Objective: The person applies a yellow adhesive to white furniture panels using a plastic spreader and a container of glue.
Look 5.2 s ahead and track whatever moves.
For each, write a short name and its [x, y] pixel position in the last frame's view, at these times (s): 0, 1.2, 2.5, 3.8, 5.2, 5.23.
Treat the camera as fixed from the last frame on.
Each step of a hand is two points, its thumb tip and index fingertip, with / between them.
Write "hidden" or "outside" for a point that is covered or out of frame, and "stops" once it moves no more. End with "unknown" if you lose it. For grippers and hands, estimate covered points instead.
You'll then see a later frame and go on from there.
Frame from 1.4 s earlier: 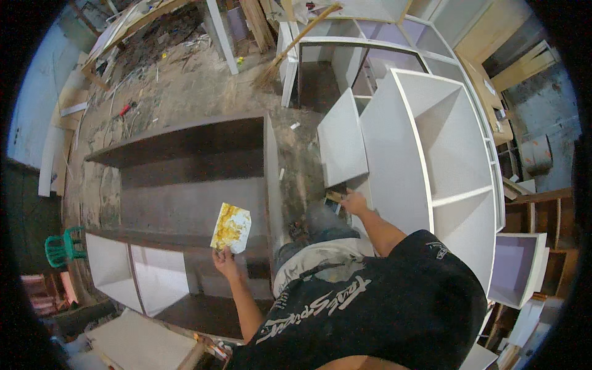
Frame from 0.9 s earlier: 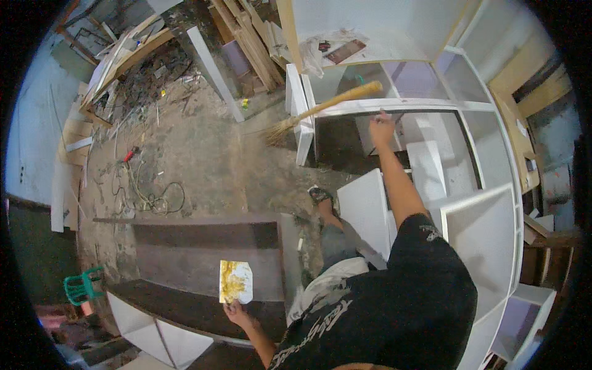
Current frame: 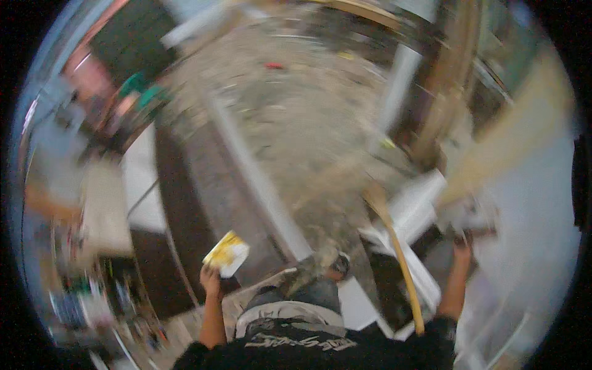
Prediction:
white plastic spreader stained with yellow glue: [227, 254] [163, 331] [129, 365] [97, 338] [85, 332] [85, 332]
rectangular sanding block, white with a reddish-brown face: [476, 233] [110, 244] [89, 330] [83, 317] [77, 325] [76, 325]
left hand: [217, 268]/[210, 261] [168, 341]/[171, 343] [132, 369]/outside [98, 344]/[99, 344] [85, 335]/[86, 337] [85, 335]/[86, 338]
right hand: [466, 226]/[463, 223] [119, 251]/[119, 241] [95, 331]/[93, 327] [84, 315]/[86, 313] [80, 323]/[80, 325] [80, 322]/[80, 325]

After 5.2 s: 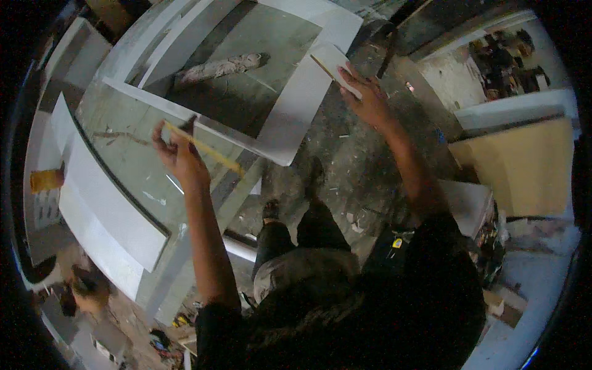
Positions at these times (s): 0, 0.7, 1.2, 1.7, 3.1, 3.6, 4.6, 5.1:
white plastic spreader stained with yellow glue: [205, 149] hidden hidden hidden [202, 82] [201, 79] [183, 75] [109, 183]
rectangular sanding block, white with a reddish-brown face: [336, 71] [298, 129] [284, 162] [321, 73] [295, 54] [282, 86] [269, 94] [272, 85]
left hand: [179, 133]/[165, 125] [165, 102]/[147, 112] [165, 101]/[152, 103] [158, 103]/[159, 94] [176, 93]/[161, 99] [174, 98]/[159, 104] [166, 100]/[152, 109] [140, 173]/[132, 170]
right hand: [330, 114]/[320, 94] [319, 148]/[301, 122] [322, 167]/[297, 146] [330, 103]/[320, 79] [288, 82]/[302, 56] [279, 112]/[285, 76] [287, 115]/[281, 87] [298, 116]/[286, 92]

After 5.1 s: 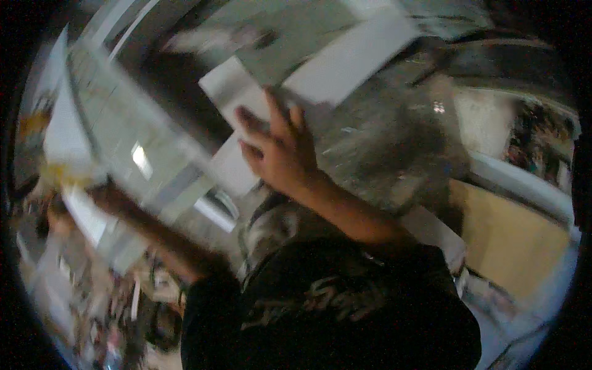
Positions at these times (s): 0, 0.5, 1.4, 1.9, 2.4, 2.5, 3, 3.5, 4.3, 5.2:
white plastic spreader stained with yellow glue: [74, 173] [115, 240] [111, 231] [119, 99] [136, 94] [137, 95] [99, 127] [320, 199] [428, 154] [427, 116]
rectangular sanding block, white with a reddish-brown face: [237, 97] [437, 4] hidden hidden hidden hidden hidden hidden [409, 7] [409, 7]
orange glue-coated container: [34, 125] [34, 125] [34, 125] [34, 125] [32, 114] [29, 114] [33, 187] [116, 154] [120, 147] [120, 147]
left hand: [100, 163]/[95, 156] [113, 258]/[108, 256] [114, 250]/[114, 246] [66, 200]/[64, 203] unknown
right hand: [257, 142]/[250, 112] [418, 23]/[426, 14] [121, 243]/[120, 229] [123, 94]/[131, 90] [140, 83]/[150, 78] [141, 86]/[149, 83] [121, 118]/[136, 107] [335, 208]/[345, 172] [443, 163]/[446, 153] [440, 116]/[438, 112]

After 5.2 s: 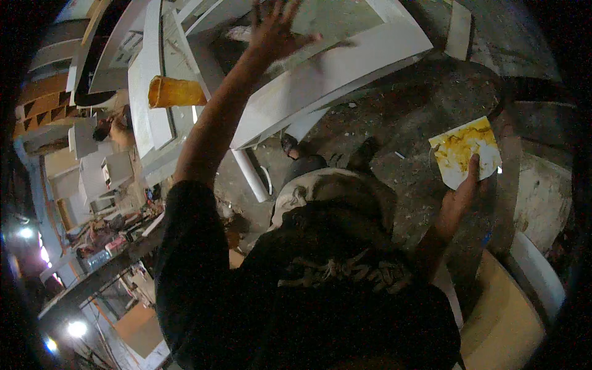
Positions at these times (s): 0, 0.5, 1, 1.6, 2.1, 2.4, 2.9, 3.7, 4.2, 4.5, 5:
white plastic spreader stained with yellow glue: [465, 152] [428, 71] [345, 60] [221, 126] [272, 90] [348, 89] [340, 80] [211, 102] [222, 96] [238, 83] [225, 97]
orange glue-coated container: [178, 92] [178, 92] [161, 95] [153, 98] [110, 139] [98, 113] [106, 135] [82, 155] [85, 161] [74, 160] [65, 145]
left hand: [311, 33]/outside [198, 102]/[156, 113] [202, 86]/[187, 82] [193, 81]/[179, 76] [183, 106]/[149, 92] [188, 96]/[148, 81] [155, 101]/[145, 94] [161, 131]/[136, 100] [165, 148]/[143, 110] [155, 122]/[109, 112] [121, 105]/[102, 92]
right hand: [477, 155]/[482, 153] [434, 77]/[449, 73] [343, 52]/[352, 41] [229, 137]/[234, 121] [282, 95]/[295, 70] [363, 87]/[369, 72] [349, 81]/[359, 65] [218, 84]/[209, 88] [234, 70]/[227, 67] [242, 61]/[254, 46] [229, 84]/[240, 63]

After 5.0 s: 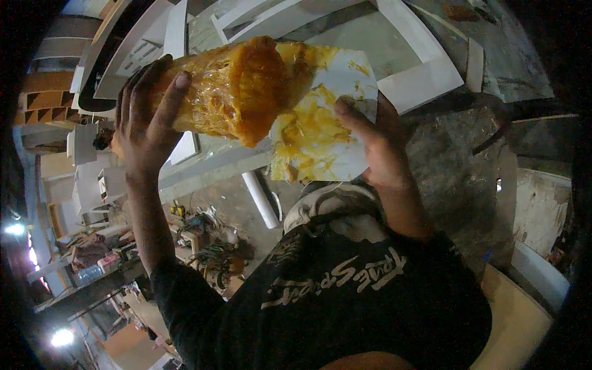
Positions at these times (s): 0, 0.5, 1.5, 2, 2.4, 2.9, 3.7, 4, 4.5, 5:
white plastic spreader stained with yellow glue: [324, 113] [333, 109] [431, 111] [475, 120] [493, 102] stops
orange glue-coated container: [218, 92] [218, 81] [360, 56] [376, 57] [397, 60] [400, 71] [408, 73] [407, 74] [411, 73] [407, 74]
left hand: [186, 98]/[191, 71] [176, 86]/[183, 56] [311, 58]/[362, 27] [344, 68]/[377, 39] [373, 73]/[399, 44] [376, 76]/[406, 51] [384, 78]/[413, 50] [384, 78]/[410, 51] [389, 80]/[417, 52] [384, 79]/[409, 51]
right hand: [339, 102]/[335, 86] [349, 103]/[343, 87] [445, 109]/[439, 97] [486, 120]/[486, 119] [503, 105]/[505, 108] [500, 102]/[500, 103] [498, 102]/[497, 101] stops

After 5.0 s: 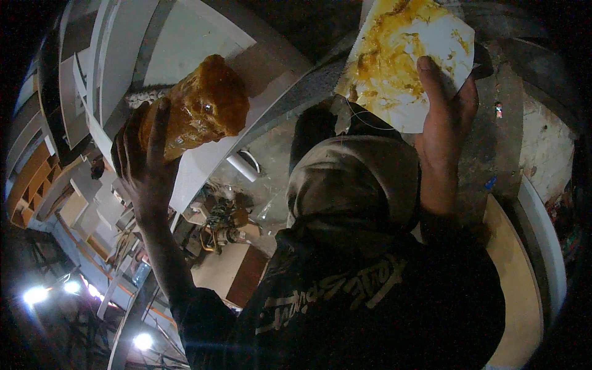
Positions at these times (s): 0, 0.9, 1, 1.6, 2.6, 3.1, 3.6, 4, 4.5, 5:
white plastic spreader stained with yellow glue: [407, 59] [403, 55] [402, 55] [401, 58] [346, 69] [153, 176] [82, 251] [138, 200] [120, 203] [153, 233]
orange glue-coated container: [196, 106] [194, 104] [194, 105] [196, 106] [184, 170] [166, 195] [158, 202] [151, 229] stops
left hand: [172, 141]/[159, 103] [172, 141]/[159, 100] [173, 141]/[159, 100] [174, 144]/[160, 101] [181, 191]/[155, 176] [174, 207]/[141, 204] [168, 209]/[142, 212] [163, 227]/[150, 233] [157, 230]/[147, 231] [164, 231]/[148, 237]
right hand: [423, 60]/[432, 51] [420, 54]/[428, 43] [419, 54]/[428, 43] [414, 59]/[427, 42] [356, 74]/[383, 48] [151, 181]/[154, 153] [66, 268]/[49, 239] [133, 212]/[124, 183] [107, 212]/[91, 205] [157, 244]/[152, 237]

